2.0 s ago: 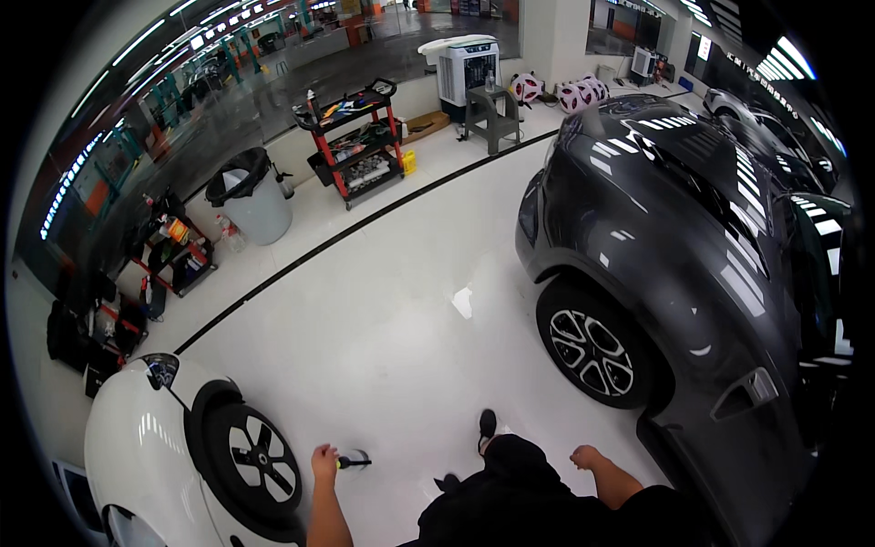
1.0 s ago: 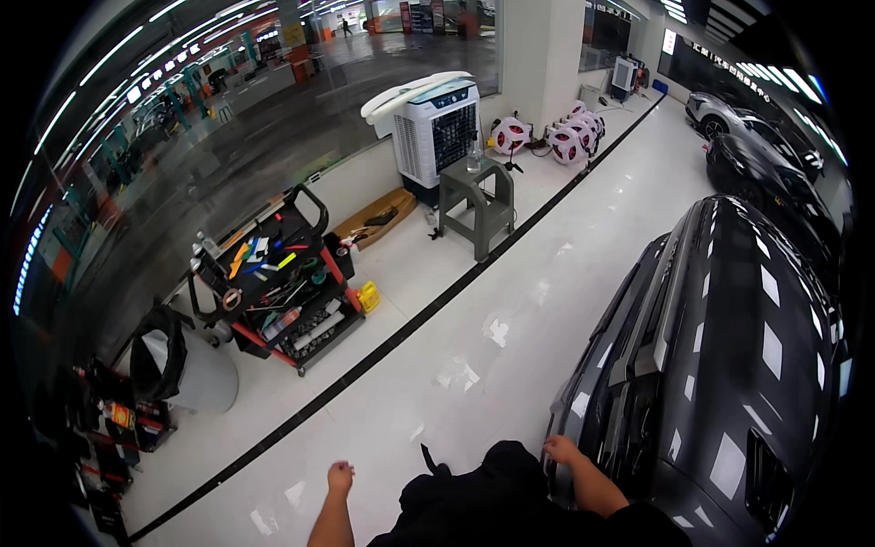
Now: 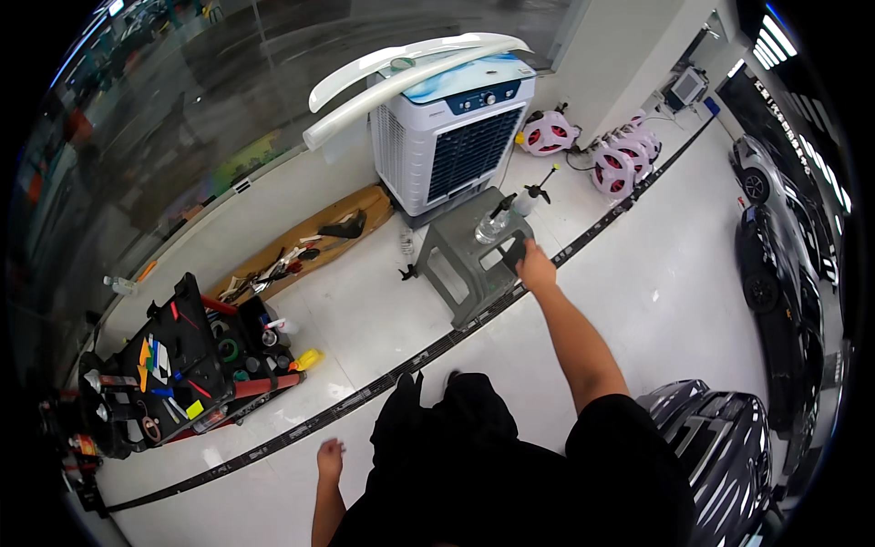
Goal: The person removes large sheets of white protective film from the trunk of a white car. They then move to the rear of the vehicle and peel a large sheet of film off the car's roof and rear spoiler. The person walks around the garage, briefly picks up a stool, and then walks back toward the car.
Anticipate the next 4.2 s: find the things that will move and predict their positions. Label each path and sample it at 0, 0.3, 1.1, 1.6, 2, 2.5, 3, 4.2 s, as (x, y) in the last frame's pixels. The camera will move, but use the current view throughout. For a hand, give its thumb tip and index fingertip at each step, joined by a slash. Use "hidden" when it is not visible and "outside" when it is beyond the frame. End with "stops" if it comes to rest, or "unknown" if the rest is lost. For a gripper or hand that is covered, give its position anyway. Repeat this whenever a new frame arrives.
gray plastic stool: (472, 257) (472, 257) (472, 257) (472, 257) (485, 250) (481, 246) (446, 282) outside
clear spray bottle with black trigger: (492, 224) (502, 228) (347, 322) (331, 305) (331, 305) (331, 305) (331, 305) hidden
left hand: (337, 447)/(337, 444) (339, 406)/(337, 401) (406, 402)/(395, 400) (405, 412)/(397, 408) (438, 412)/(426, 409) (471, 483)/(458, 481) (464, 541)/outside outside
right hand: (523, 260)/(529, 241) (527, 218)/(518, 202) (359, 314)/(361, 310) (357, 302)/(355, 287) (464, 269)/(485, 244) (483, 256)/(497, 249) (462, 265)/(468, 260) outside

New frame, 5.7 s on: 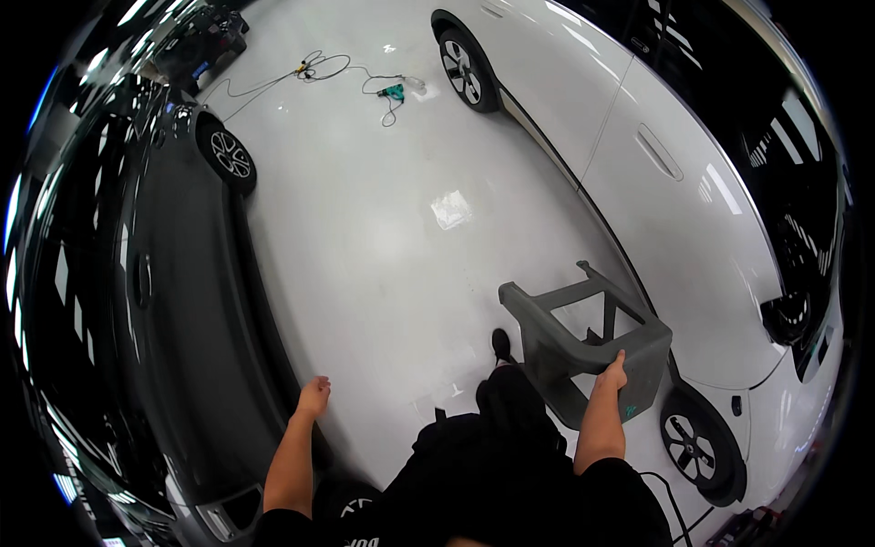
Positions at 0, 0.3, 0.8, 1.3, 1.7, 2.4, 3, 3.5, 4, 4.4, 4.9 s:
gray plastic stool: (588, 347) (588, 302) (557, 285) stops
black hose with spray gun and ball stopper: (309, 72) (309, 72) (309, 72) (309, 72) (309, 72) (309, 72) (309, 72) (309, 72) (294, 27) outside outside
left hand: (326, 388)/(326, 381) (315, 317)/(317, 313) (315, 290)/(318, 292) (313, 133)/(314, 137) (308, 139)/(308, 146) (291, 65)/(290, 69) (307, 44)/(303, 50) (297, 43)/(297, 46) (303, 42)/(301, 45) (300, 27)/(306, 26) outside
right hand: (623, 352)/(611, 365) (597, 299)/(587, 321) (552, 254)/(550, 260) (476, 144)/(478, 145) (422, 86)/(425, 88) (374, 41)/(378, 42) (339, 37)/(341, 39) (333, 75)/(335, 74) (309, 26)/(311, 28) outside (302, 3)/(305, 3)

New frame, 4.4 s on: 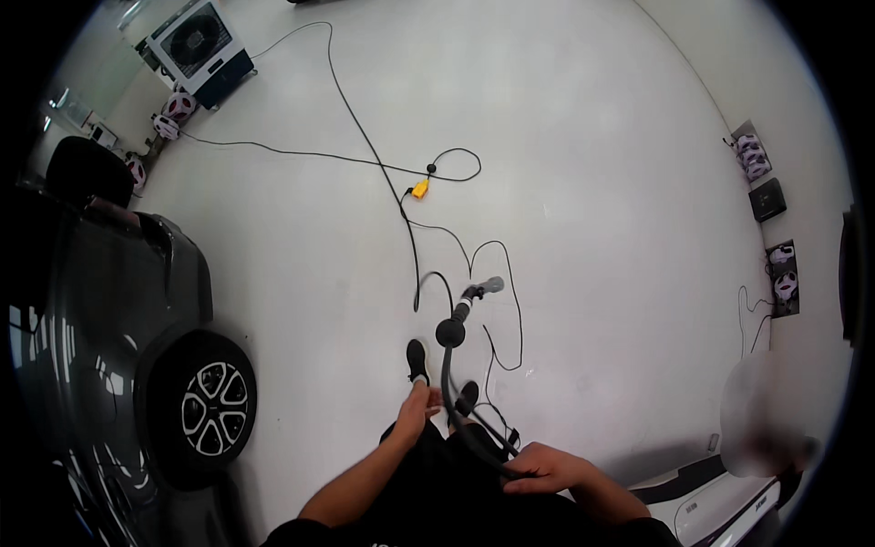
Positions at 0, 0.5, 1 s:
black hose with spray gun and ball stopper: (453, 328) outside hidden
left hand: (420, 374)/(438, 380) (505, 523)/(514, 522) outside
right hand: (498, 489)/(507, 483) outside outside

